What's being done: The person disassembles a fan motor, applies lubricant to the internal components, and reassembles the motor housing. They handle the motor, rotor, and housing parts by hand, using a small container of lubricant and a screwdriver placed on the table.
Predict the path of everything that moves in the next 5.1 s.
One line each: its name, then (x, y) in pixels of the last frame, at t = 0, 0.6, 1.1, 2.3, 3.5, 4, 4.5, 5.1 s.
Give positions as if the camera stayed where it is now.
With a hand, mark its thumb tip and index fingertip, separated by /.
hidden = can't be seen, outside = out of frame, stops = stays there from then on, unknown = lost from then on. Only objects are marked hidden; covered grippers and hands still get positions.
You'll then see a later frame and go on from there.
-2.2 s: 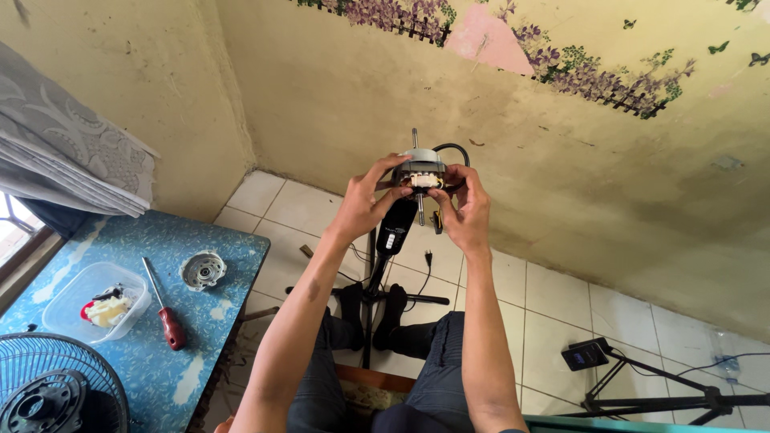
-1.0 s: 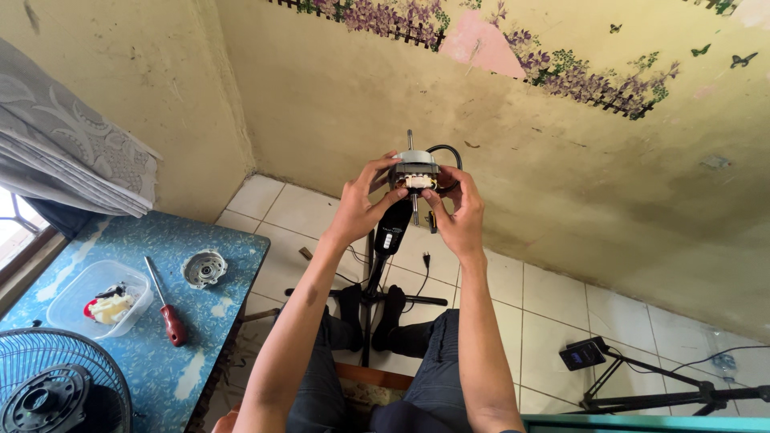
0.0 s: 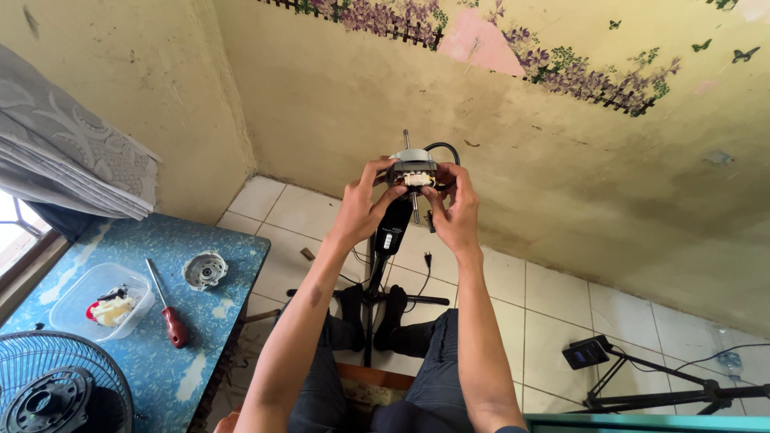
fan motor with shaft and wires: (413, 171) (415, 168) (414, 170) (401, 180) (397, 166) (375, 158) (405, 166) (403, 147)
black fan pedestal stand: (390, 235) (390, 235) (390, 235) (383, 238) (386, 223) (374, 219) (397, 233) (389, 236)
left hand: (404, 188)/(391, 161) (407, 188)/(390, 162) (416, 191)/(397, 173) (391, 199)/(377, 174) (389, 184)/(373, 163) (369, 179)/(350, 160) (396, 185)/(379, 163) (396, 164)/(377, 140)
right hand: (425, 186)/(437, 167) (427, 184)/(437, 164) (459, 172)/(462, 156) (408, 199)/(409, 178) (404, 187)/(417, 164) (383, 186)/(398, 154) (406, 208)/(426, 170) (396, 198)/(422, 187)

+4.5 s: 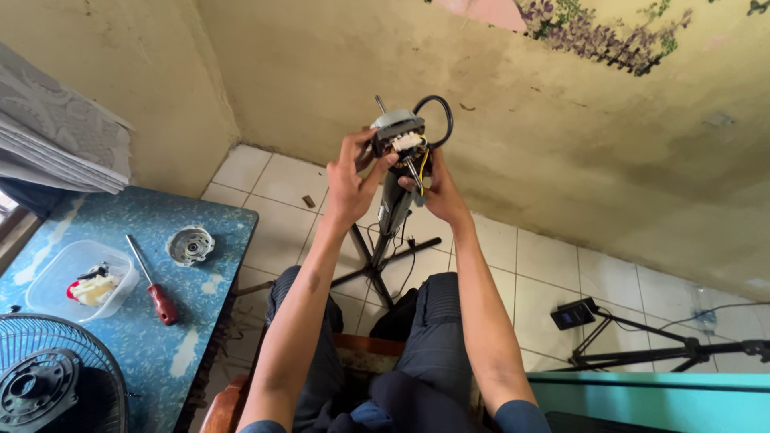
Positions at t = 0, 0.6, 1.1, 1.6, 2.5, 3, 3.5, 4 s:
fan motor with shaft and wires: (401, 135) (399, 114) (423, 137) (434, 138) (434, 140) (433, 137) (432, 138) (425, 139)
black fan pedestal stand: (393, 207) (386, 210) (406, 227) (415, 225) (420, 221) stops
left hand: (391, 156)/(373, 132) (391, 133)/(371, 107) (419, 156)/(400, 134) (438, 157)/(413, 137) (433, 161)/(410, 138) (426, 154)/(407, 129) (425, 162)/(406, 119) (422, 160)/(407, 117)
right hand: (401, 181)/(421, 140) (391, 170)/(418, 157) (408, 192)/(437, 187) (417, 195)/(442, 193) (476, 181)/(482, 160) (442, 183)/(447, 172) (465, 155)/(480, 131) (460, 135)/(454, 129)

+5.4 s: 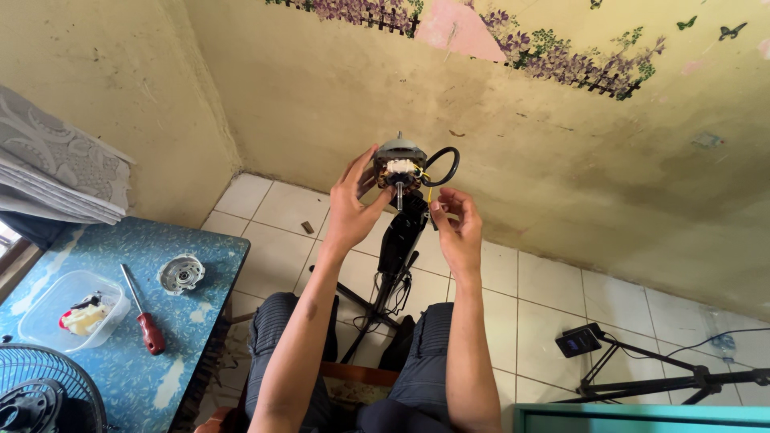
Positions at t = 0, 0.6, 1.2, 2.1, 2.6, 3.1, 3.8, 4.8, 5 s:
round silver motor housing cover: (180, 274) (180, 274) (180, 274) (180, 274) (180, 274) (180, 274) (235, 269) (211, 248) (210, 243)
left hand: (391, 189)/(374, 145) (414, 189)/(383, 163) (405, 173)/(381, 148) (402, 182)/(379, 145) (372, 239)/(356, 182) (303, 232)/(291, 200) (146, 298)/(72, 269) (179, 275)/(179, 264) (174, 264)/(169, 256)
right hand: (432, 203)/(440, 192) (440, 203)/(425, 192) (397, 224)/(410, 186) (407, 225)/(427, 186) (390, 248)/(380, 211) (308, 217)/(291, 192) (212, 270)/(221, 264) (207, 246)/(218, 235) (207, 241)/(210, 224)

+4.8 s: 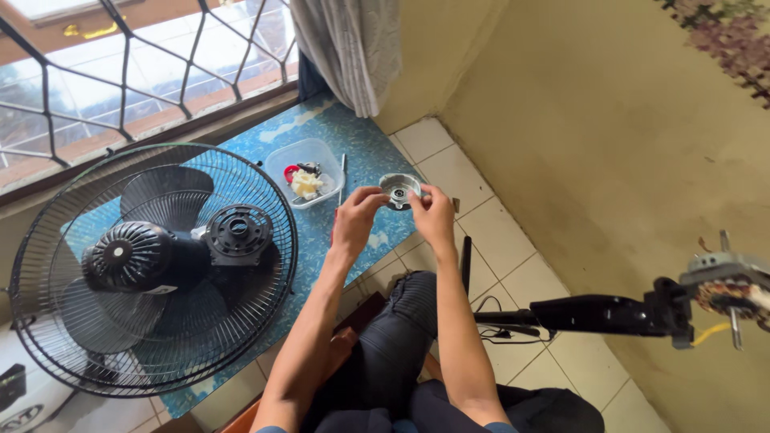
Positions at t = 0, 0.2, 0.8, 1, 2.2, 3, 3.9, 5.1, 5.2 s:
round silver motor housing cover: (399, 190) (415, 193) (665, 295) (717, 339) (699, 382) (691, 335) (677, 338) (670, 335) (667, 334)
left hand: (377, 205)/(385, 197) (390, 200)/(393, 190) (630, 290)/(645, 283) (682, 332)/(699, 324) (695, 419)/(714, 386) (673, 329)/(686, 356) (661, 321)/(671, 356) (659, 343)/(675, 341) (662, 351)/(676, 339)
right hand: (409, 193)/(419, 187) (438, 204)/(445, 187) (693, 345)/(753, 334) (751, 395)/outside outside/(706, 374) (708, 395)/outside (710, 410)/outside (721, 403)/(749, 384) (714, 401)/(742, 382)

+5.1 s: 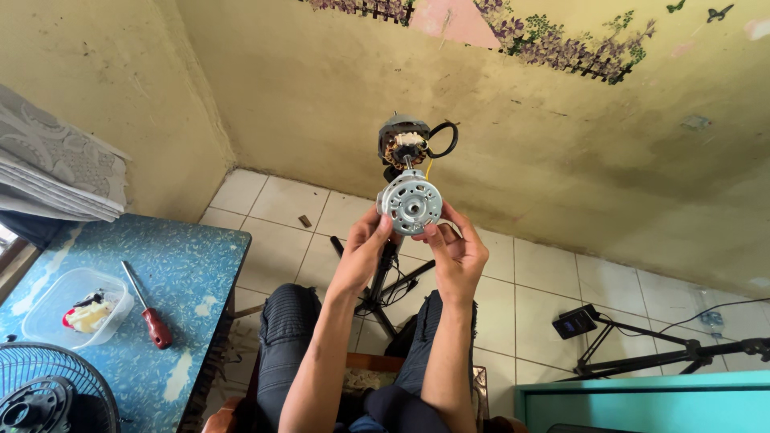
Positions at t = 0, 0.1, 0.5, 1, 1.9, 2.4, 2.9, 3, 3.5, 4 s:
round silver motor housing cover: (410, 204) (408, 205) (401, 203) (403, 210) (397, 208) (417, 223) (389, 216) (386, 217) (394, 223) (398, 219)
left hand: (388, 217)/(403, 207) (390, 221)/(402, 205) (384, 216)/(391, 195) (380, 220)/(390, 203) (369, 214)/(384, 197) (409, 246)/(410, 221) (356, 215)/(372, 195) (350, 218)/(367, 197) (349, 219)/(378, 236) (381, 226)/(393, 208)
right hand: (429, 226)/(439, 201) (426, 228)/(437, 203) (428, 231)/(460, 195) (408, 249)/(436, 206) (410, 249)/(435, 211) (402, 252)/(440, 205) (415, 243)/(435, 214) (412, 245)/(422, 222) (426, 233)/(416, 240) (424, 236)/(418, 242)

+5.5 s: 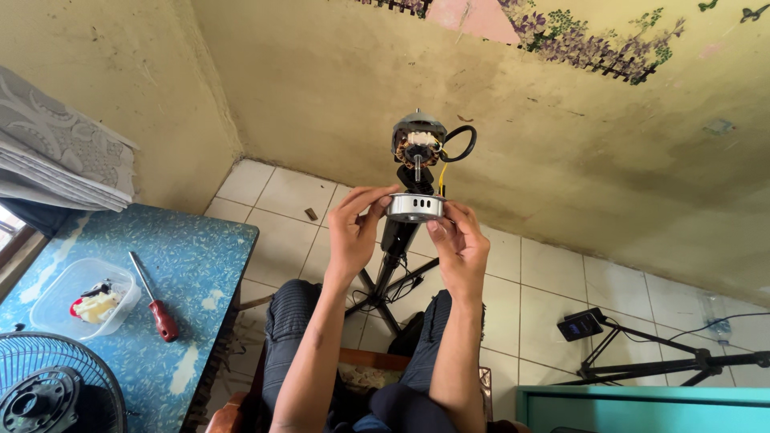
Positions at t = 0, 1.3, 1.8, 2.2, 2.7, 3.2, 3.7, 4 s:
round silver motor housing cover: (415, 208) (414, 181) (415, 167) (415, 161) (416, 155) stops
left hand: (383, 202)/(392, 189) (387, 184)/(386, 163) (387, 168)/(386, 149) (392, 166)/(389, 143) (394, 161)/(389, 138) (395, 154)/(389, 118) (402, 160)/(398, 124) (405, 159)/(398, 126)
right hand: (431, 225)/(439, 203) (432, 199)/(441, 180) (430, 185)/(440, 168) (431, 179)/(443, 165) (434, 172)/(450, 163) (429, 169)/(453, 142) (434, 165)/(444, 142) (438, 164)/(443, 144)

